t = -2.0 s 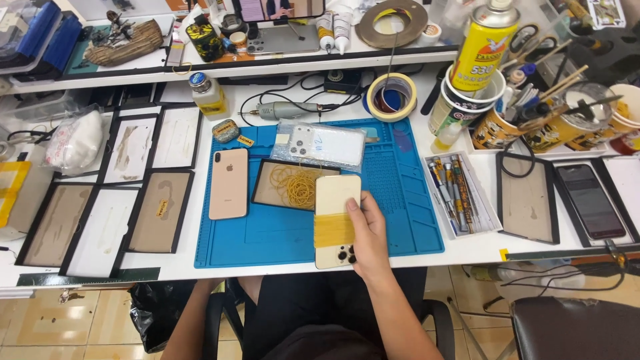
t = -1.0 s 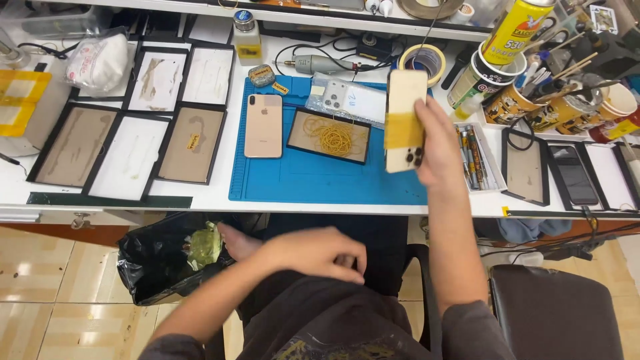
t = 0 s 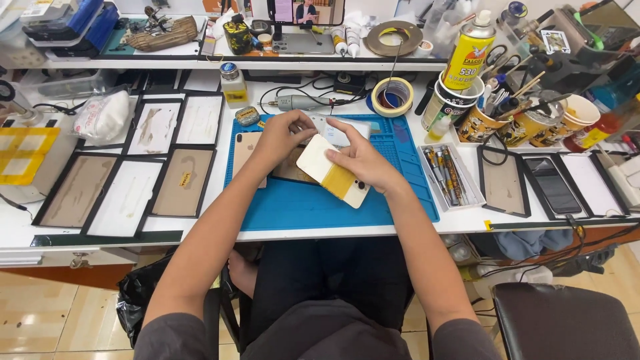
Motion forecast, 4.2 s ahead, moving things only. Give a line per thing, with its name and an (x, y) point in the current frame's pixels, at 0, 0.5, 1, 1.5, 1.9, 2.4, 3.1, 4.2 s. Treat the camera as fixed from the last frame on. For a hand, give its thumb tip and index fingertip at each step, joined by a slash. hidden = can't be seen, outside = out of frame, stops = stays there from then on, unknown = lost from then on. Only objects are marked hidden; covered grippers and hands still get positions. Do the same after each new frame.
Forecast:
cream phone wrapped in rubber bands: (334, 172) (338, 166) (337, 179) (349, 153) (367, 140) (341, 171) (329, 154) (331, 162)
yellow rubber band: hidden hidden (324, 139) (323, 126) (344, 146) (332, 160) (329, 135) (332, 150)
left hand: (313, 134)/(314, 125) (319, 129)/(321, 123) (327, 132)/(326, 125) (320, 123)/(320, 127) (333, 139)/(316, 164) (330, 143)/(334, 136) (322, 134)/(318, 101) (327, 150)/(328, 133)
right hand: (328, 152)/(326, 125) (331, 145)/(326, 134) (330, 160)/(323, 148) (351, 130)/(348, 126) (368, 115)/(360, 124) (334, 147)/(334, 142) (341, 131)/(339, 128) (343, 142)/(347, 146)

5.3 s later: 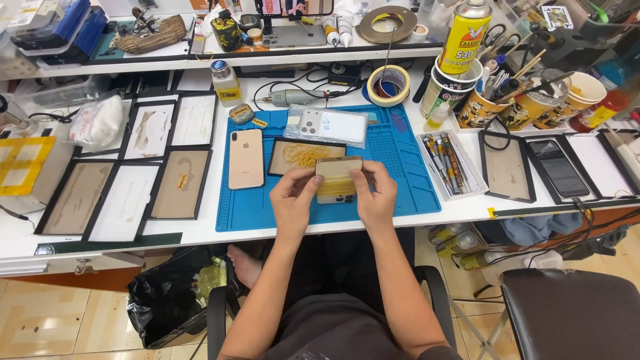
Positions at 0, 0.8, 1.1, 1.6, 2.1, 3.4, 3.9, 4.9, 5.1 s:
cream phone wrapped in rubber bands: (338, 180) (332, 177) (331, 175) (331, 176) (332, 174) (331, 178) (367, 166) (344, 195) (347, 193)
left hand: (322, 173)/(317, 167) (316, 171)/(314, 168) (316, 171)/(315, 170) (311, 171)/(312, 167) (312, 171)/(312, 165) (312, 176)/(314, 173) (308, 164)/(302, 153) (295, 154)/(295, 155) (294, 152)/(293, 153)
right hand: (356, 165)/(352, 166) (350, 164)/(345, 166) (349, 163)/(343, 168) (351, 165)/(346, 163) (351, 166)/(346, 170) (341, 176)/(337, 169) (379, 158)/(373, 152) (349, 177)/(343, 178) (352, 175)/(346, 175)

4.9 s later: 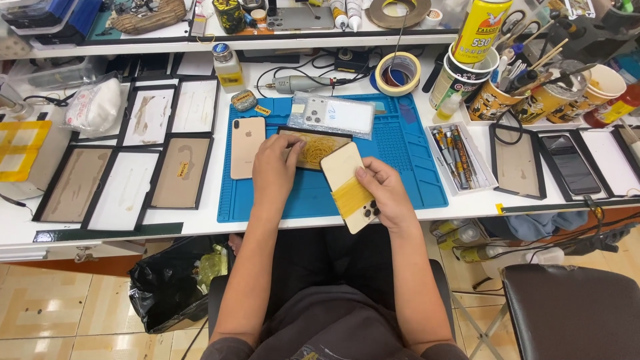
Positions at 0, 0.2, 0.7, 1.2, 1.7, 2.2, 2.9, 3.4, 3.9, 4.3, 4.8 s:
cream phone wrapped in rubber bands: (351, 187) (353, 185) (355, 188) (340, 204) (362, 182) (344, 233) (343, 172) stops
yellow rubber band: hidden hidden hidden (330, 163) (336, 174) (338, 214) (343, 158) (341, 162) (341, 164) (339, 166) hidden
left hand: (301, 143)/(300, 144) (299, 141)/(299, 142) (304, 141)/(303, 139) (325, 157)/(325, 152) (318, 180)/(308, 195) (346, 180)/(339, 193) (326, 167)/(319, 141) (326, 165)/(312, 150) (320, 164)/(309, 152) (321, 165)/(314, 153) (322, 164)/(320, 161)
right hand: (356, 169)/(350, 169) (360, 166)/(353, 166) (362, 169)/(354, 160) (344, 186)/(338, 169) (372, 159)/(367, 156) (343, 214)/(342, 205) (359, 162)/(362, 146) (356, 169)/(361, 156) stops

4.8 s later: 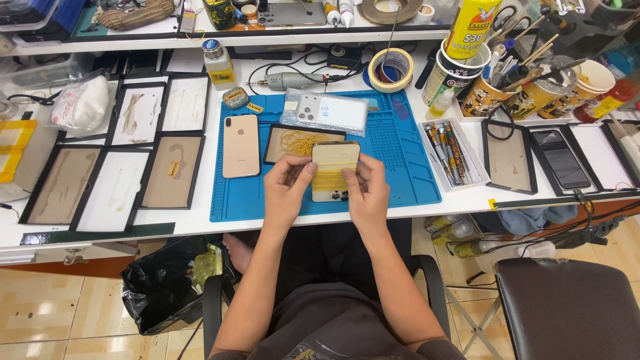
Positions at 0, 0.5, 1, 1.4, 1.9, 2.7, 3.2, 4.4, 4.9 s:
cream phone wrapped in rubber bands: (335, 171) (334, 171) (335, 171) (334, 171) (334, 173) (355, 165) (345, 171) (340, 189) (326, 202)
left hand: (314, 162)/(313, 159) (315, 167)/(312, 168) (313, 165)/(315, 163) (313, 169)/(314, 166) (315, 171)/(316, 165) (304, 152)/(299, 143) (299, 145)/(298, 147) (301, 143)/(302, 141) (311, 152)/(313, 148)
right hand: (349, 169)/(355, 158) (350, 167)/(353, 166) (350, 167)/(355, 168) (349, 167)/(353, 169) (356, 166)/(352, 169) (362, 162)/(363, 152) (357, 165)/(355, 150) (352, 173)/(347, 155) (334, 188)/(328, 160)

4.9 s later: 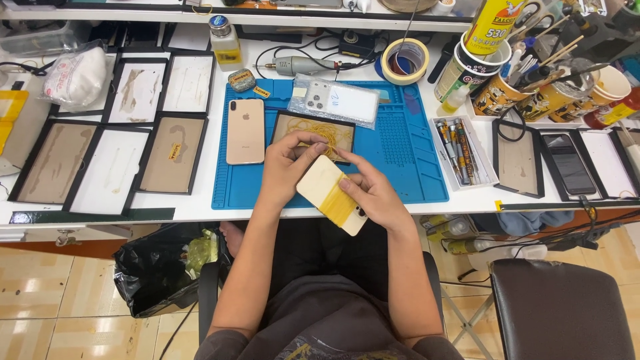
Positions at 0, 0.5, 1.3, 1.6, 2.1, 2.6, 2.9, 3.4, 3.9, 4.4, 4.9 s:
cream phone wrapped in rubber bands: (334, 195) (345, 181) (365, 250) (362, 206) (340, 159) (350, 159) stops
yellow rubber band: (331, 151) (336, 167) (353, 237) (354, 197) (338, 149) (352, 150) (351, 155) (349, 156) stops
left hand: (323, 143)/(325, 139) (319, 172)/(321, 172) (345, 212)/(350, 221) (340, 206)/(350, 192) (320, 144)/(309, 132) (336, 152)/(328, 140) (336, 155)/(328, 142) (327, 152)/(326, 144) stops
right hand: (343, 181)/(338, 151) (359, 165)/(354, 153) (357, 230)/(353, 226) (366, 187)/(363, 180) (359, 152)/(364, 139) (369, 162)/(379, 138) (368, 164)/(379, 149) (368, 162)/(379, 157) (369, 163)/(376, 158) (367, 163)/(375, 160) (367, 164)/(378, 154)

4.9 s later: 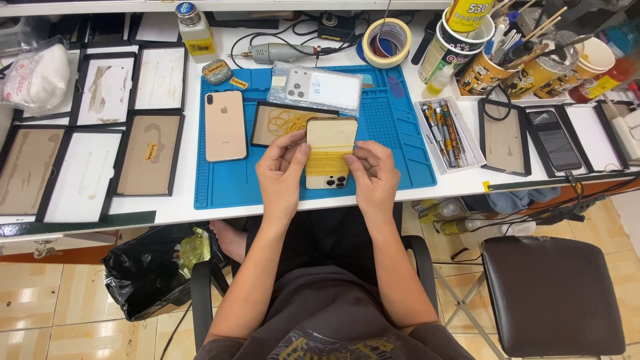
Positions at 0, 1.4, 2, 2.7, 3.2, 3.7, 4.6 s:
cream phone wrapped in rubber bands: (330, 153) (332, 156) (333, 156) (334, 155) (355, 165) (341, 184) (337, 201)
left hand: (307, 143)/(305, 131) (309, 147)/(305, 132) (311, 153)/(307, 134) (313, 146)/(309, 131) (300, 135)/(292, 129) (298, 122)/(299, 121) (325, 149)/(325, 141)
right hand: (352, 154)/(362, 143) (337, 161)/(351, 145) (338, 162)/(346, 151) (340, 159)/(346, 149) (370, 149)/(366, 143) (348, 157)/(343, 159) (335, 181)/(327, 159)

